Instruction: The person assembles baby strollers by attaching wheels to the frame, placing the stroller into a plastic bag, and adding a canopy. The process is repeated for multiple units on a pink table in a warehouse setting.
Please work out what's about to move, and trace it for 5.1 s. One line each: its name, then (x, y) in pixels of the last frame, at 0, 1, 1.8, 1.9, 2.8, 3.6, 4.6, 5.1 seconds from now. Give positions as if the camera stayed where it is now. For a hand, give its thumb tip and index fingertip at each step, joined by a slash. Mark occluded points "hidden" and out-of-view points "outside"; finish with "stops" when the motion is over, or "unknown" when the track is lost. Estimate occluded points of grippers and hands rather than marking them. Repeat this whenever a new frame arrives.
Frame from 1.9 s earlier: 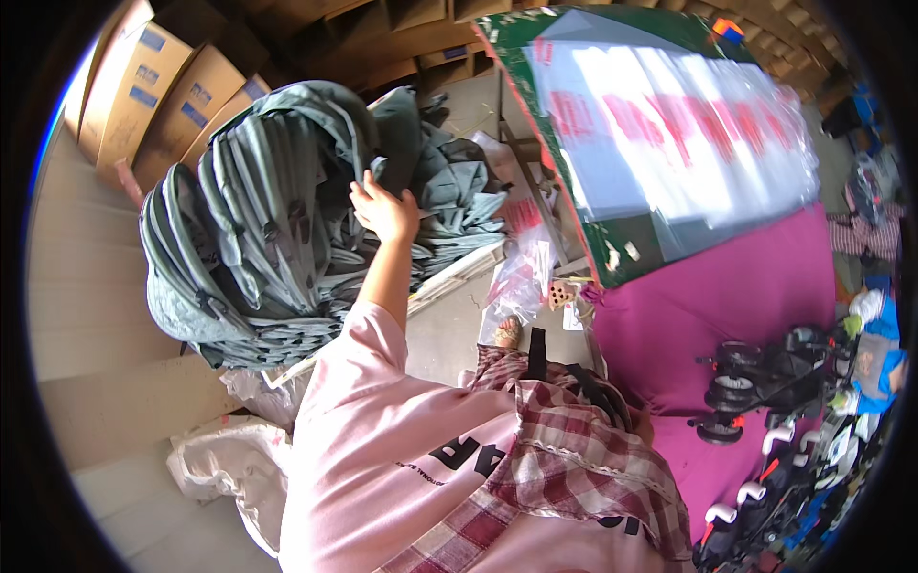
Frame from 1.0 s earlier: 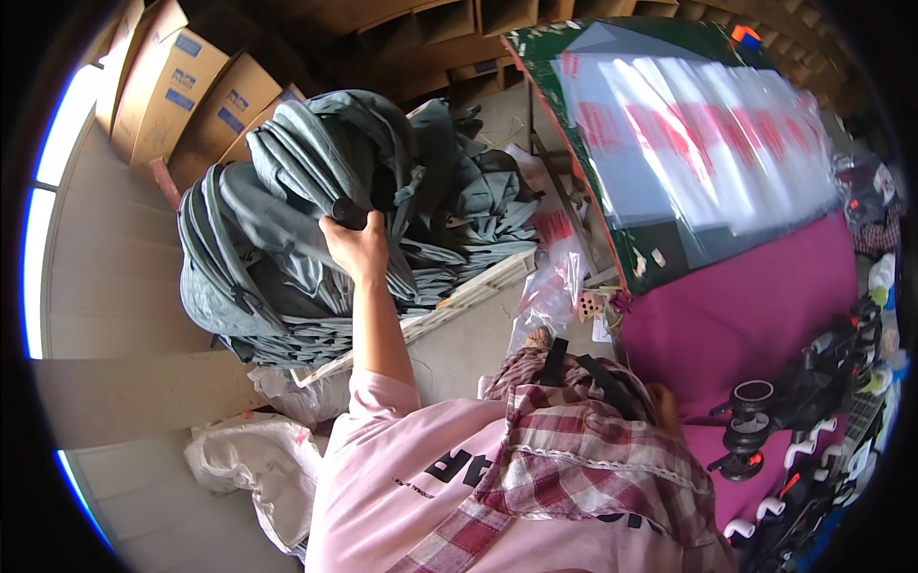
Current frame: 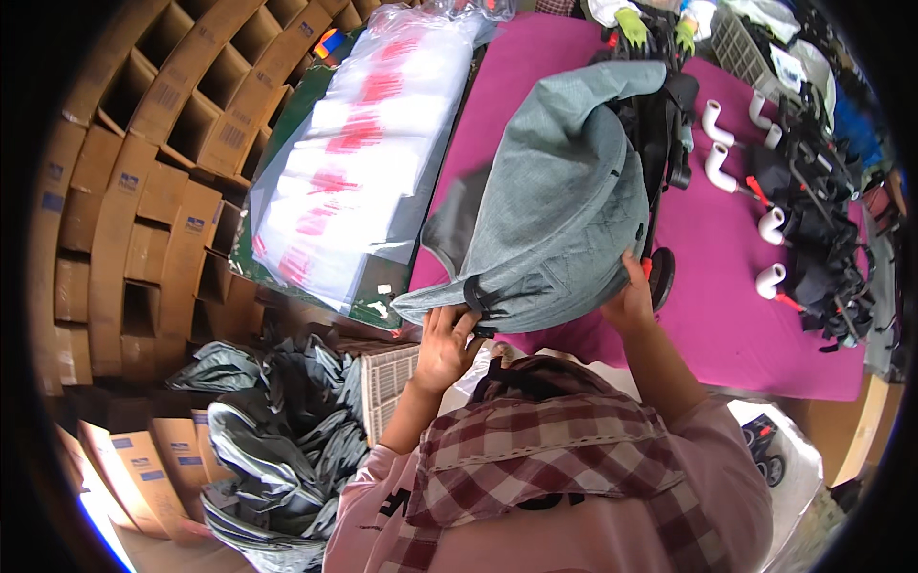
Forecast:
grey-green stroller canopy: (559, 215) (401, 189) (439, 234) (465, 211) (651, 117) (656, 95) (640, 66) (640, 66)
folded black stroller: (667, 136) (667, 136) (667, 136) (667, 136) (667, 136) (667, 136) (633, 179) (637, 165)
left hand: (479, 340)/(476, 314) (375, 307)/(350, 295) (330, 290)/(316, 276) (346, 261)/(328, 245) (615, 107)/(609, 81) (628, 62)/(622, 47) (514, 200)/(503, 183) (435, 253)/(424, 237)
right hand: (628, 247)/(604, 234) (473, 327)/(467, 329) (522, 229)/(523, 208) (525, 198)/(561, 166) (690, 146)/(702, 128) (698, 100)/(705, 92) (670, 176)/(691, 178) (672, 181)/(692, 181)

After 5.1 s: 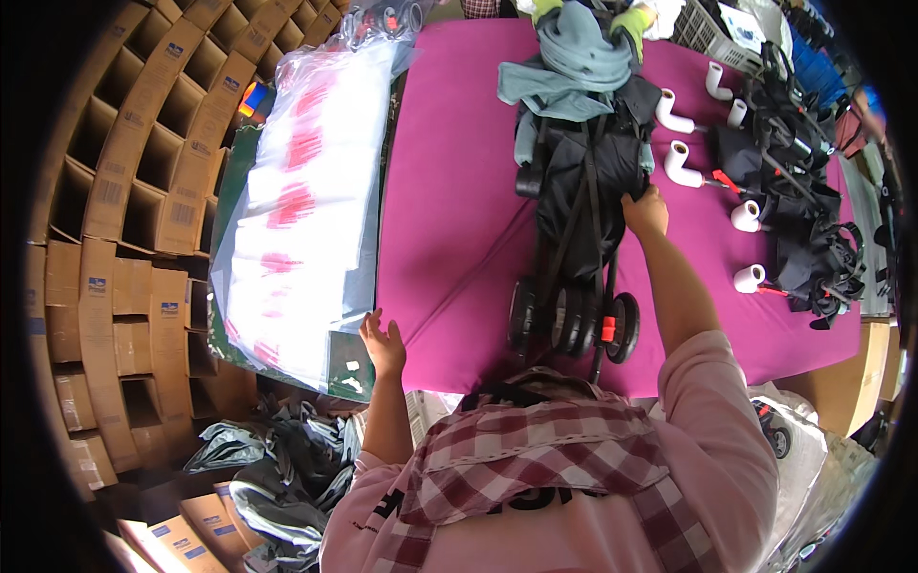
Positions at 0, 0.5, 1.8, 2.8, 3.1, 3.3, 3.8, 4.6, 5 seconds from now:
clear plastic bag with red print: hidden (306, 234) (348, 298) (377, 390) (370, 450) (368, 473) (388, 491) (291, 492) (323, 499)
left hand: (392, 325)/(378, 310) (348, 277)/(322, 267) (359, 348)/(324, 330) (411, 446)/(421, 442) (395, 454)/(365, 444) (404, 446)/(366, 423) (422, 490)/(413, 481) (345, 527)/(353, 527) (364, 502)/(367, 496)
right hand: (627, 195)/(650, 189) (637, 273)/(635, 268) (459, 393)/(456, 387) (443, 419)/(436, 395) (453, 423)/(427, 404) (451, 485)/(423, 475) (447, 424)/(417, 403) (357, 398)/(342, 397) (385, 459)/(384, 458)

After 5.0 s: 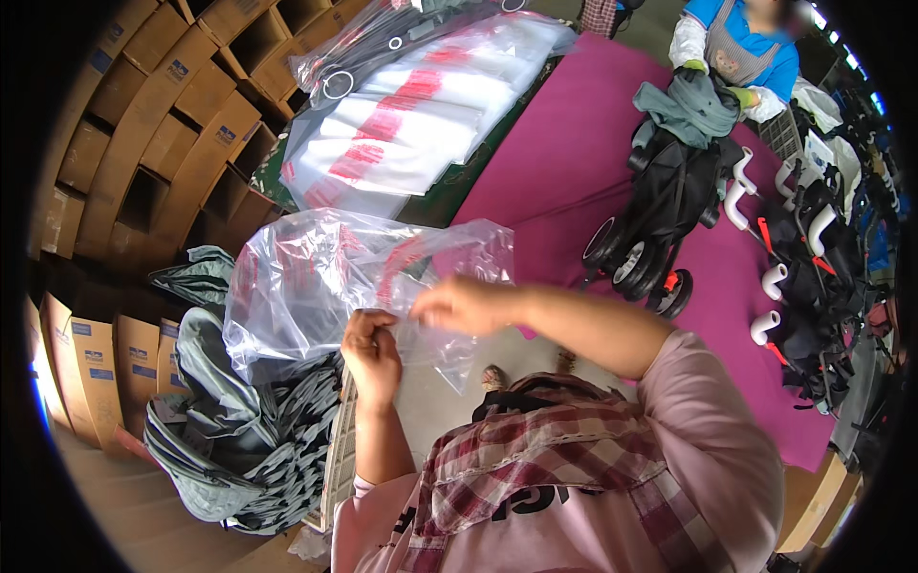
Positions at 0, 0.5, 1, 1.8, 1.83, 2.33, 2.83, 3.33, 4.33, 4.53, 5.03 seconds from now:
clear plastic bag with red print: (359, 286) (449, 225) (466, 245) (459, 209) (460, 214) (531, 265) (614, 195) (619, 155) stops
left hand: (378, 336)/(390, 329) (396, 294)/(396, 253) (410, 266)/(415, 253) (474, 201)/(476, 149) (488, 207)/(495, 160) (591, 187)/(593, 162) (638, 86)/(631, 77) (667, 125)/(669, 97) (507, 179)/(516, 152) (585, 167)/(598, 149) (706, 271)/(715, 263)
right hand: (436, 295)/(435, 294) (458, 338)/(457, 306) (536, 298)/(538, 292) (507, 250)/(508, 237) (507, 269)/(507, 254) (645, 341)/(645, 334) (705, 192)/(702, 190) (687, 227)/(672, 228) (686, 267)/(678, 274) (648, 355)/(644, 361) (724, 356)/(723, 357)

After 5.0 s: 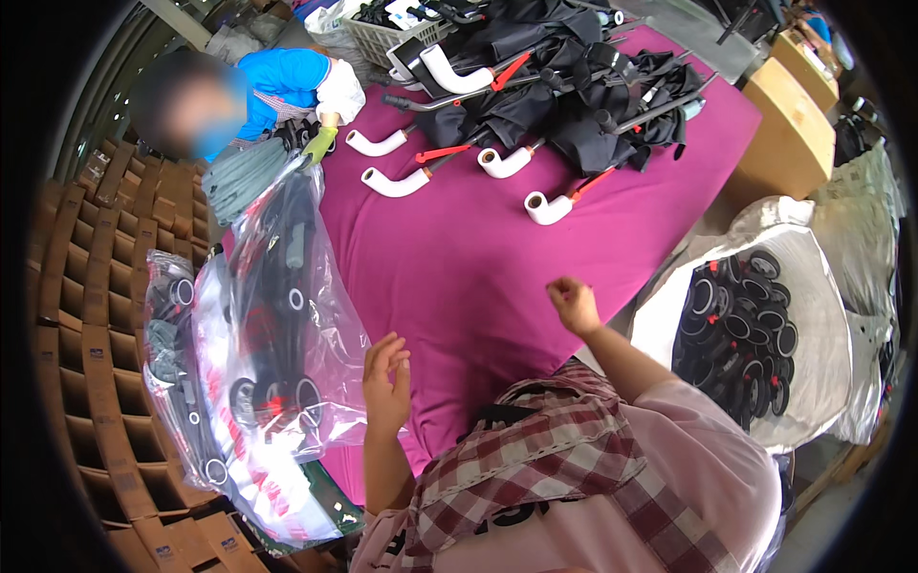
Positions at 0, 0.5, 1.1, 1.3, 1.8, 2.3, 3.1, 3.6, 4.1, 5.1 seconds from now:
folded black stroller frame with white handles: (610, 122) (622, 119) (626, 252) (600, 333) (620, 284) (595, 263) (614, 250) (601, 261) (588, 270) (492, 322)
left hand: (404, 361)/(402, 341) (417, 376)/(412, 353) (419, 390)/(421, 372) (446, 376)/(450, 352) (511, 312)/(506, 302) (502, 314)/(504, 311) (481, 304)/(476, 286) (497, 374)/(485, 363) (387, 352)/(385, 341) (406, 354)/(405, 349)
right hand: (550, 291)/(552, 288) (549, 220)/(550, 225) (502, 390)/(514, 388) (475, 427)/(488, 424) (515, 404)/(522, 393) (500, 411)/(508, 408) (622, 229)/(626, 219) (688, 201)/(693, 210) (711, 258)/(707, 266) (674, 324)/(676, 324)

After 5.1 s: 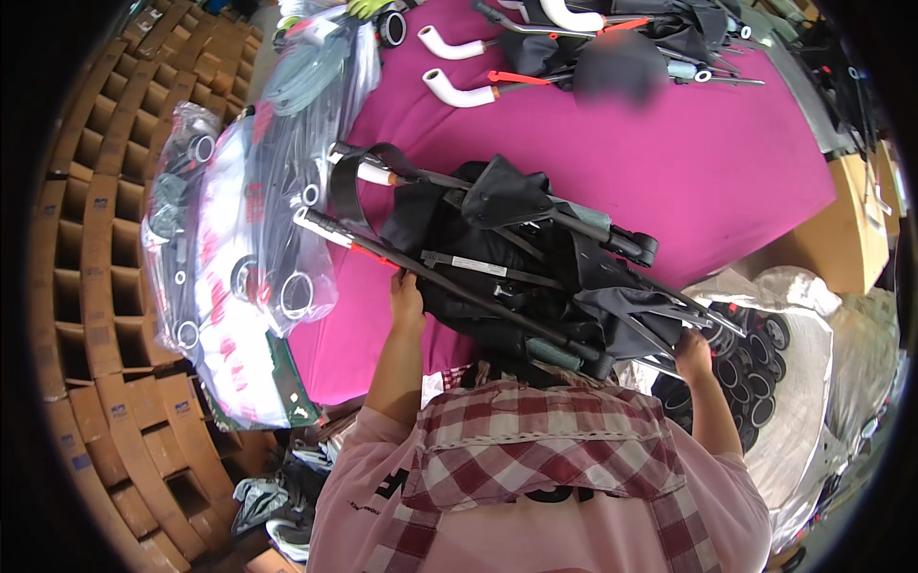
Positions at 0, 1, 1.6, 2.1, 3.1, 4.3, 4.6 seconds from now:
folded black stroller frame with white handles: (509, 265) (532, 275) (525, 259) (442, 161) (402, 176) (383, 163) (371, 166)
left hand: (411, 268)/(411, 263) (323, 263)/(320, 258) (333, 263)/(329, 255) (324, 336)/(324, 327) (458, 334)/(466, 331) (416, 376)/(407, 320) (410, 335)/(397, 311)
right hand: (679, 341)/(680, 341) (635, 425)/(652, 403) (623, 421)/(636, 405) (534, 260)/(527, 291) (526, 318)/(533, 341) (469, 342)/(480, 364) (472, 323)/(483, 343)

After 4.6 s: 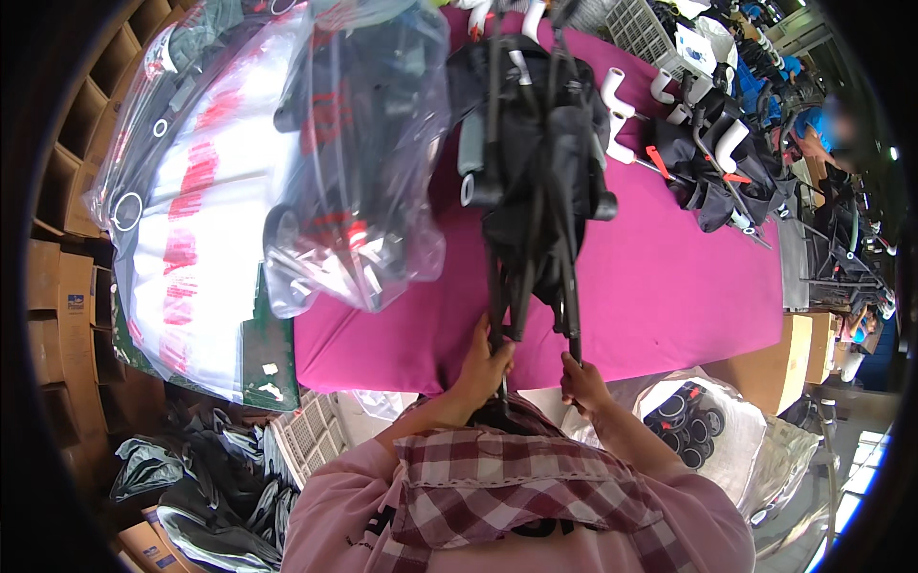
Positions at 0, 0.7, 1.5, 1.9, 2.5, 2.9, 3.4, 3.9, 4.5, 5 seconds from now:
folded black stroller frame with white handles: (531, 150) (511, 140) stops
black double wheel unit: hidden hidden (593, 476) (589, 477) (626, 449) (648, 430) (621, 375) (483, 333) (464, 351) (462, 342)
black double wheel unit: hidden hidden hidden hidden hidden (618, 463) (646, 397) (551, 336) stops
left hand: (513, 346)/(491, 312) (504, 346)/(515, 326) (636, 435)/(652, 424) (633, 442)/(645, 432) (612, 443)/(625, 429) (594, 436)/(604, 421) (591, 402)/(626, 375) (468, 362)/(438, 333) (447, 370)/(419, 348) (432, 342)/(423, 299)
right hand: (560, 352)/(561, 374) (607, 416)/(606, 415) (586, 481)/(582, 484) (593, 476)/(596, 474) (644, 451)/(648, 444) (632, 455)/(640, 446) (631, 419)/(635, 396) (546, 388)/(547, 365) (560, 359)/(564, 331) (586, 331)/(590, 331)

